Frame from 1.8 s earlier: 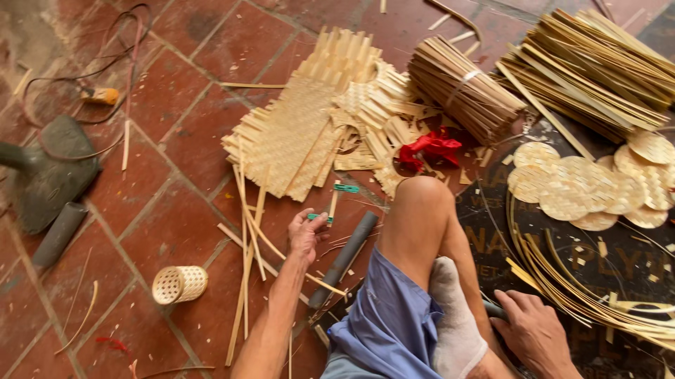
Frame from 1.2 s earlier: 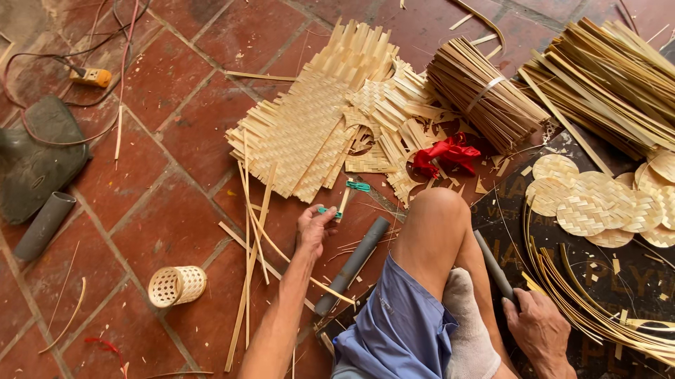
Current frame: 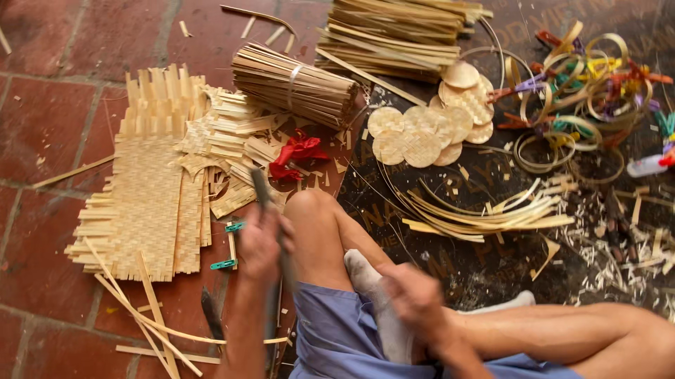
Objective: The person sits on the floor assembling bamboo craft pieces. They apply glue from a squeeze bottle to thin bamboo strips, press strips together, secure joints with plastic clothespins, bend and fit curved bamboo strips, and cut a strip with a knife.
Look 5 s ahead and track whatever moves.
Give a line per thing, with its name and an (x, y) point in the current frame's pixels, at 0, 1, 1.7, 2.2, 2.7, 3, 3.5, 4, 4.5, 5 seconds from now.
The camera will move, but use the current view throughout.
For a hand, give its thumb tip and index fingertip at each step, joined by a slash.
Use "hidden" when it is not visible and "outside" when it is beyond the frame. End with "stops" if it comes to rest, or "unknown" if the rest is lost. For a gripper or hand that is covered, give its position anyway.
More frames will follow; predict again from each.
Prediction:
thin gray pipe: (273, 226) (289, 172) stops
thin curved bamboo strip: hidden hidden (373, 216) (458, 314) (402, 310) (397, 317) (403, 322) (405, 326) stops
left hand: (273, 204)/(278, 207) (405, 233)/(398, 218) (380, 210)/(392, 219) (386, 262)/(390, 257) (354, 290)/(347, 271) (375, 322)/(381, 313) (393, 332)/(395, 330) (395, 334)/(396, 332) (399, 332)/(399, 330) (394, 338)/(394, 336)
right hand: (385, 281)/(382, 268) (457, 238)/(452, 230) (393, 327)/(388, 316) (543, 343)/(528, 329) (455, 299)/(445, 294) (414, 324)/(414, 322) (415, 335)/(412, 326) (420, 341)/(418, 337) (412, 343)/(411, 338) (411, 345)/(410, 337)

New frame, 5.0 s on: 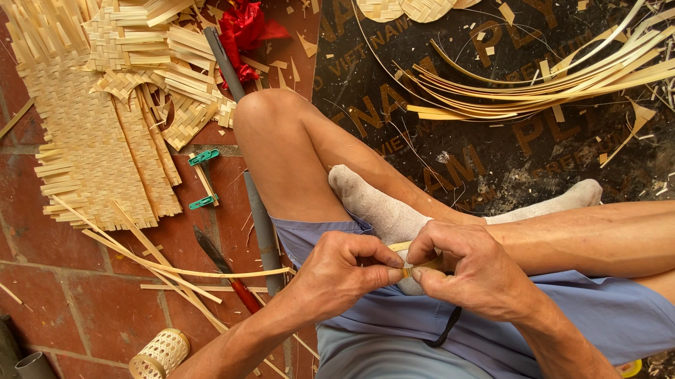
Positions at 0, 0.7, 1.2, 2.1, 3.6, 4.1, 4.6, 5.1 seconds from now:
thin curved bamboo strip: (407, 258) (406, 260) (421, 259) (439, 250) (370, 245) (400, 213) (395, 205) (392, 206)
glue squeeze bottle with red cap: hidden hidden hidden hidden outside (552, 193) (456, 256) (418, 281)
left hand: (397, 273)/(398, 267) (397, 278)/(396, 270) (406, 287)/(397, 276) (447, 302)/(441, 290) (370, 274)/(370, 253) (409, 248)/(408, 227) (405, 238)/(405, 218) (397, 242)/(399, 220)
right hand: (421, 275)/(419, 267) (416, 277)/(413, 268) (425, 295)/(436, 262) (466, 284)/(473, 222) outside (537, 224)/(549, 178) (478, 271)/(470, 223) (449, 299)/(446, 252)

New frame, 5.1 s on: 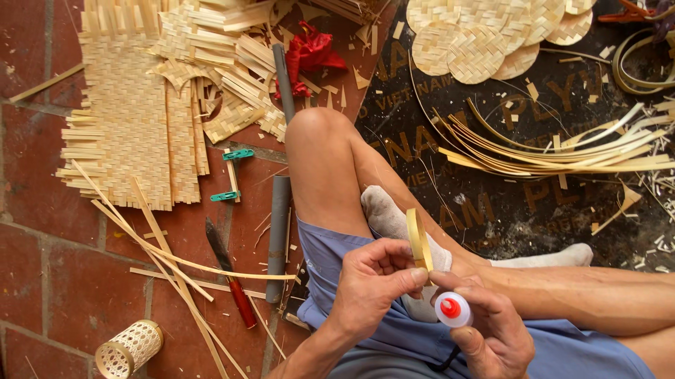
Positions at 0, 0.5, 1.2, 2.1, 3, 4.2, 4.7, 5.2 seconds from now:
thin curved bamboo strip: (419, 241) (403, 237) (403, 236) (403, 238) (419, 246) hidden hidden (355, 247)
glue squeeze bottle with red cap: (452, 310) (468, 289) (473, 273) (484, 266) (517, 287) outside outside outside
left hand: (420, 274)/(422, 255) (411, 273)/(410, 253) (414, 271)/(412, 250) (414, 273)/(412, 252) (432, 288)/(434, 269) unknown
right hand: (462, 336)/(462, 292) (482, 311)/(475, 269) (471, 297)/(476, 253) (485, 288)/(485, 247) (505, 308)/(510, 265) (674, 169)/outside outside outside

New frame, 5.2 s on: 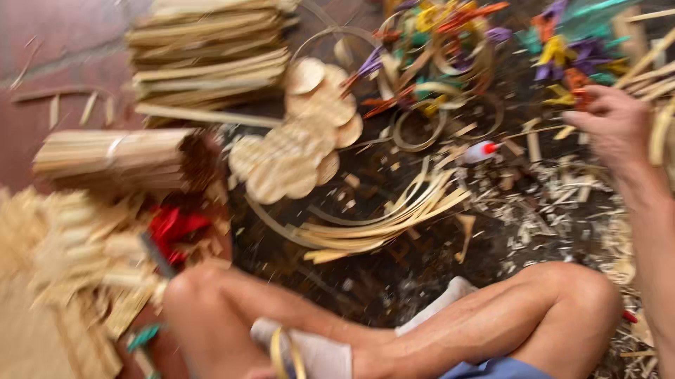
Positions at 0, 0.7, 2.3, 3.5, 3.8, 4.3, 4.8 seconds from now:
thin curved bamboo strip: (286, 355) (314, 329) (320, 338) (338, 357) (366, 377) outside outside
orange clothespin: (582, 98) (330, 355) outside (360, 357) outside outside outside
yellow clothespin: hidden hidden hidden (328, 311) (353, 331) (382, 348) hidden
left hand: (295, 371)/(294, 358) (311, 370)/(316, 349) (296, 376)/(312, 296) (311, 331)/(327, 315) (334, 359)/outside (347, 366)/outside (306, 308)/(323, 297)
right hand: (569, 117)/(580, 115) (342, 369)/(326, 341) unknown

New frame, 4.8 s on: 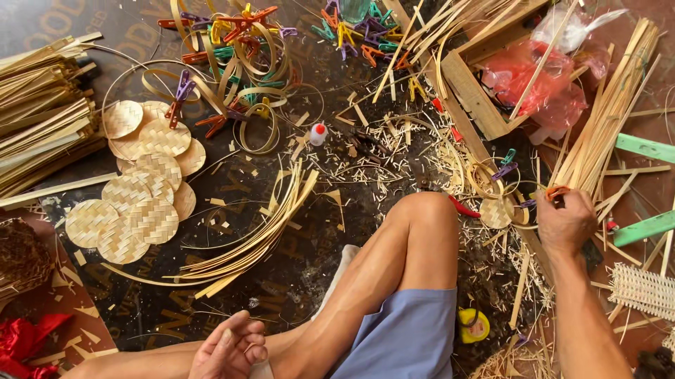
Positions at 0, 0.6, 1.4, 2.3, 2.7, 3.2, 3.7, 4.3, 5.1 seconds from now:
thin curved bamboo strip: (524, 204) (512, 178) (506, 189) hidden hidden hidden hidden hidden hidden
orange clothespin: (557, 193) (532, 169) (524, 170) hidden hidden hidden hidden hidden hidden
thin curved bamboo strip: hidden hidden hidden (229, 244) (207, 249) (203, 286) (260, 332) (257, 356) (261, 377)
left hand: (227, 333)/(243, 314) (230, 333)/(242, 313) (233, 327)/(244, 310) (229, 242)/(229, 237) (175, 259)/(179, 245) (163, 301)/(168, 297) outside outside outside
right hand: (546, 189)/(554, 194) (528, 170)/(532, 172) (522, 193)/(546, 181) (327, 255)/(321, 244) (301, 249)/(296, 241) (285, 259)/(278, 248) (289, 238)/(277, 225) (271, 267)/(263, 251) (288, 369)/(276, 359)

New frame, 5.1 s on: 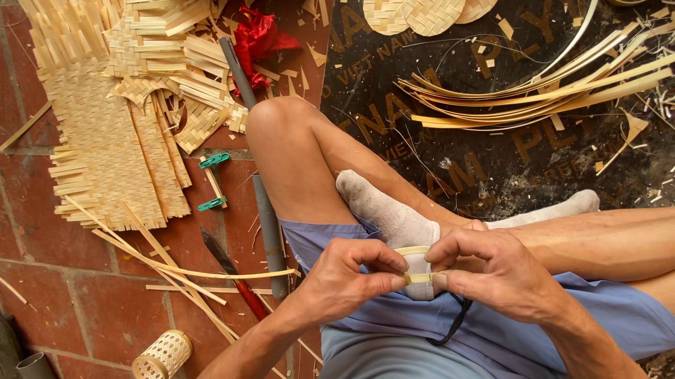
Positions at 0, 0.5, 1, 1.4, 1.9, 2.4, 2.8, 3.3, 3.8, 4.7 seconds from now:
glue squeeze bottle with red cap: outside outside outside outside outside outside outside outside (663, 94) (497, 264)
thin curved bamboo strip: (418, 264) (423, 264) (429, 261) (427, 255) (419, 247) (421, 243) (396, 249) (397, 247) (409, 230) (419, 227)
left hand: (400, 281)/(402, 271) (412, 281)/(413, 278) (412, 275)/(410, 266) (427, 288)/(415, 283) (423, 290)/(410, 248) (420, 291)/(424, 257) (388, 291)/(381, 259) (396, 280)/(398, 253) (413, 267)/(414, 242) (425, 265)/(429, 239)
right hand: (443, 279)/(437, 260) (439, 282)/(437, 276) (452, 269)/(451, 249) (441, 287)/(452, 267) (435, 275)/(441, 262) (441, 277)/(456, 270) (413, 286)/(418, 265) outside unknown

